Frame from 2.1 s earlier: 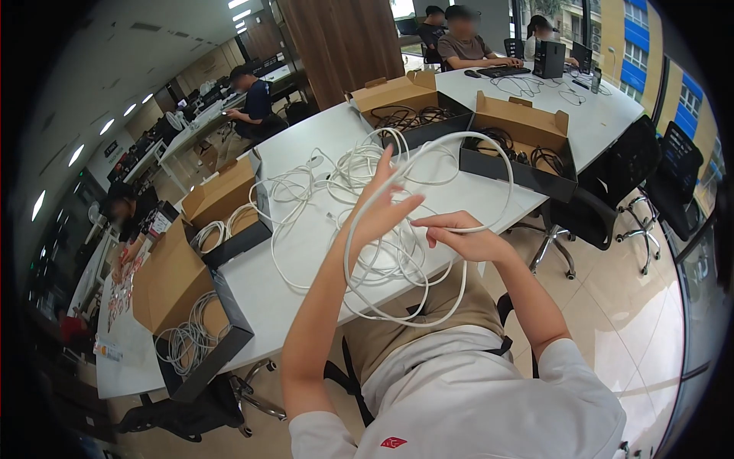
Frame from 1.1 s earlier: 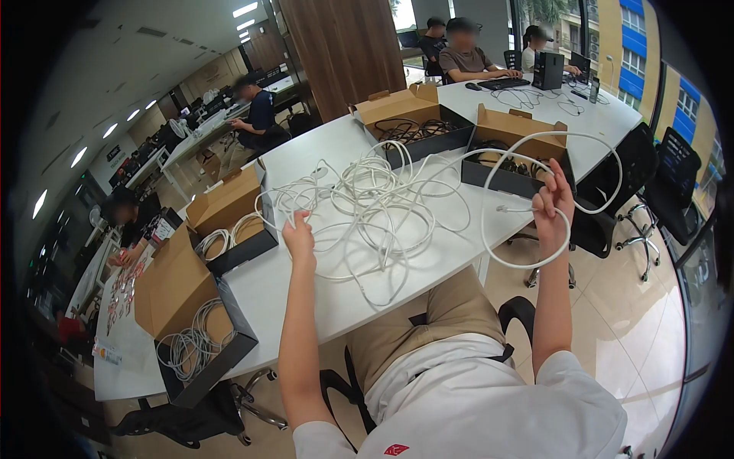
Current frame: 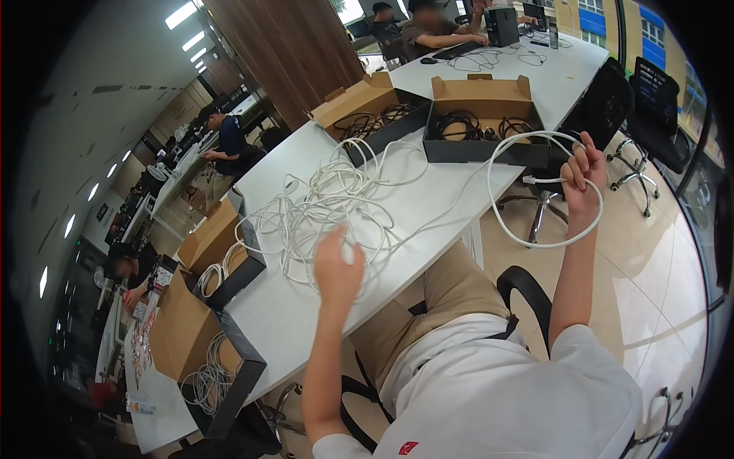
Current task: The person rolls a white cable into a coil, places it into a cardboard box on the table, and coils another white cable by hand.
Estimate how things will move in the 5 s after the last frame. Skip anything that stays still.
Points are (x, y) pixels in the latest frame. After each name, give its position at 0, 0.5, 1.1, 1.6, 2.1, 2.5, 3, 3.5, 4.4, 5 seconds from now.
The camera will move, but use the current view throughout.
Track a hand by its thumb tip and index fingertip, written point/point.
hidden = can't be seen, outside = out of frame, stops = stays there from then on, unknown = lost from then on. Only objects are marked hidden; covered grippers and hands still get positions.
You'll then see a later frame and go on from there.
long white cable: (541, 187) (573, 190) (495, 231) (383, 277) (369, 266) (360, 223) (416, 163) (438, 155) (412, 213) (408, 209)
white cable with connector: hidden (316, 252) (287, 224) (257, 235) (227, 272) (224, 281) (257, 255) (292, 284) (297, 272) (297, 272)
left hand: (355, 247)/(327, 224) (376, 255)/(367, 247) (286, 225)/(285, 227) (239, 256)/(244, 249) (198, 295)/(202, 287) (191, 301)/(194, 295) (236, 284)/(235, 280) (288, 315)/(256, 280) (322, 307)/(311, 290) (337, 334)/(307, 313)
right hand: (591, 147)/(582, 133) (638, 162)/(632, 140) (488, 179)/(474, 180) (325, 277)/(336, 251) (330, 260)/(337, 250) (350, 185)/(363, 188) (445, 87)/(441, 107) (459, 99)/(452, 111) (382, 148)/(380, 168) (373, 144)/(371, 166)

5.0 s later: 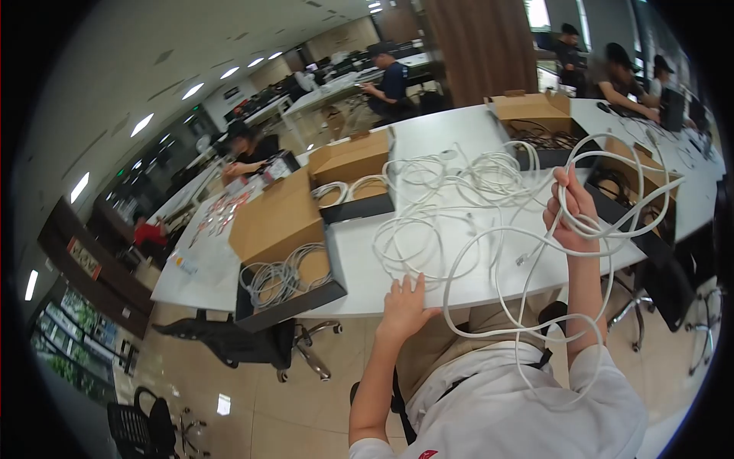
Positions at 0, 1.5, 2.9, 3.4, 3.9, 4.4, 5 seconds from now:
long white cable: (573, 235) (590, 297) (629, 315) (653, 301) (643, 286) (629, 288) (639, 261)
left hand: (437, 304)/(422, 272) (501, 227)/(508, 204) (482, 165)/(498, 156) (534, 200)/(537, 187) (625, 301)/(625, 269) (633, 300)/(637, 302) (562, 223)/(549, 187)
right hand: (573, 165)/(566, 182) (641, 249)/(629, 242) (673, 288)/(675, 282) (689, 292)/(687, 286) (662, 283)/(656, 278) (660, 287)/(646, 280) (678, 322)/(661, 342)

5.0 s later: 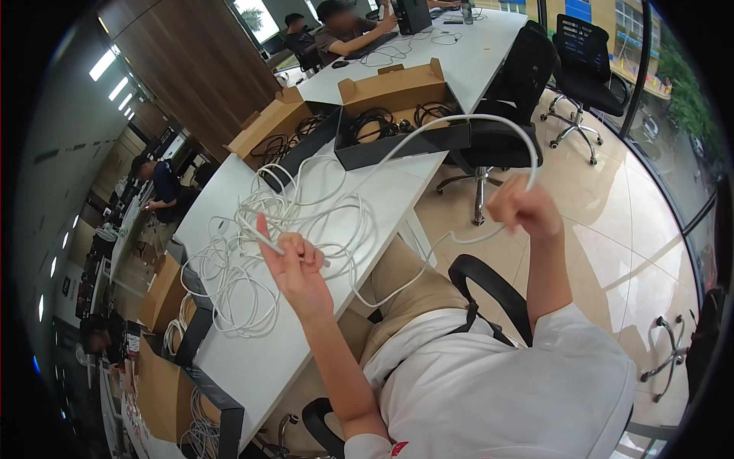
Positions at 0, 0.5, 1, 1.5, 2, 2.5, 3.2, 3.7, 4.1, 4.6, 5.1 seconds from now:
long white cable: (396, 195) (429, 172) (425, 205) (456, 262) (482, 249) (438, 234) (429, 292) (432, 320) (418, 322) (437, 306) (430, 316)
left hand: (287, 241)/(259, 218) (247, 270)/(269, 262) (252, 290)/(254, 269) (316, 274)/(330, 259) (389, 272)/(409, 249) (411, 266)/(418, 245) (410, 251)/(390, 237) (425, 259)/(430, 248) (433, 280)/(438, 262) (421, 311)/(467, 283) (350, 326)/(375, 334)
right hand: (511, 194)/(511, 225) (496, 171)/(501, 143) (543, 201)/(528, 189) (598, 275)/(579, 255) (617, 255)/(569, 211) (547, 230)/(531, 228) (512, 329)/(491, 342) (448, 413)/(421, 404) (453, 295)/(452, 256) (475, 273)/(463, 264) (515, 286)/(511, 292)

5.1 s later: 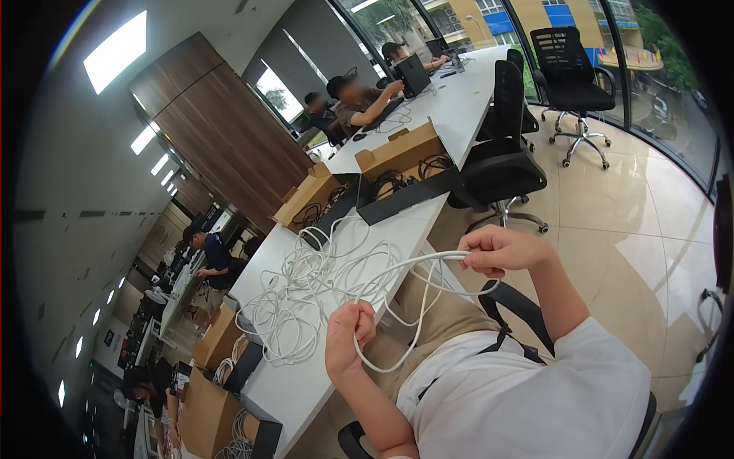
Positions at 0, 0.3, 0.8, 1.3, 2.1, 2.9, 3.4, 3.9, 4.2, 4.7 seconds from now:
long white cable: (404, 293) (400, 281) (398, 255) (437, 271) (392, 258) (423, 280) (435, 264) (400, 230) (379, 259) (414, 278)
left hand: (350, 305)/(370, 314) (353, 287)/(362, 281) (363, 280)/(367, 272) (392, 316)/(410, 283) (351, 283)/(362, 280) (383, 283)/(396, 276) (424, 291)/(417, 278) (377, 265)/(392, 261) (344, 279)/(357, 283) (360, 293)/(378, 297)
right hand: (465, 263)/(468, 271) (454, 255)/(457, 264) (455, 228)/(460, 237) (508, 221)/(505, 237) (430, 239)/(417, 214) (438, 245)/(439, 255) (447, 243)/(447, 243) (437, 195)/(433, 210) (416, 240)/(417, 253) (439, 264)/(429, 220)

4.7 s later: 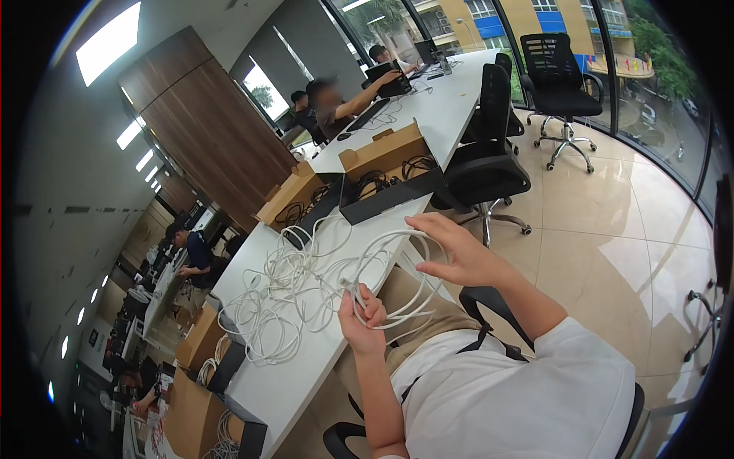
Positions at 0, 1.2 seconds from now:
left hand: (342, 292)/(361, 296) (379, 283)/(378, 262)
right hand: (422, 264)/(412, 220) (418, 254)/(406, 239)

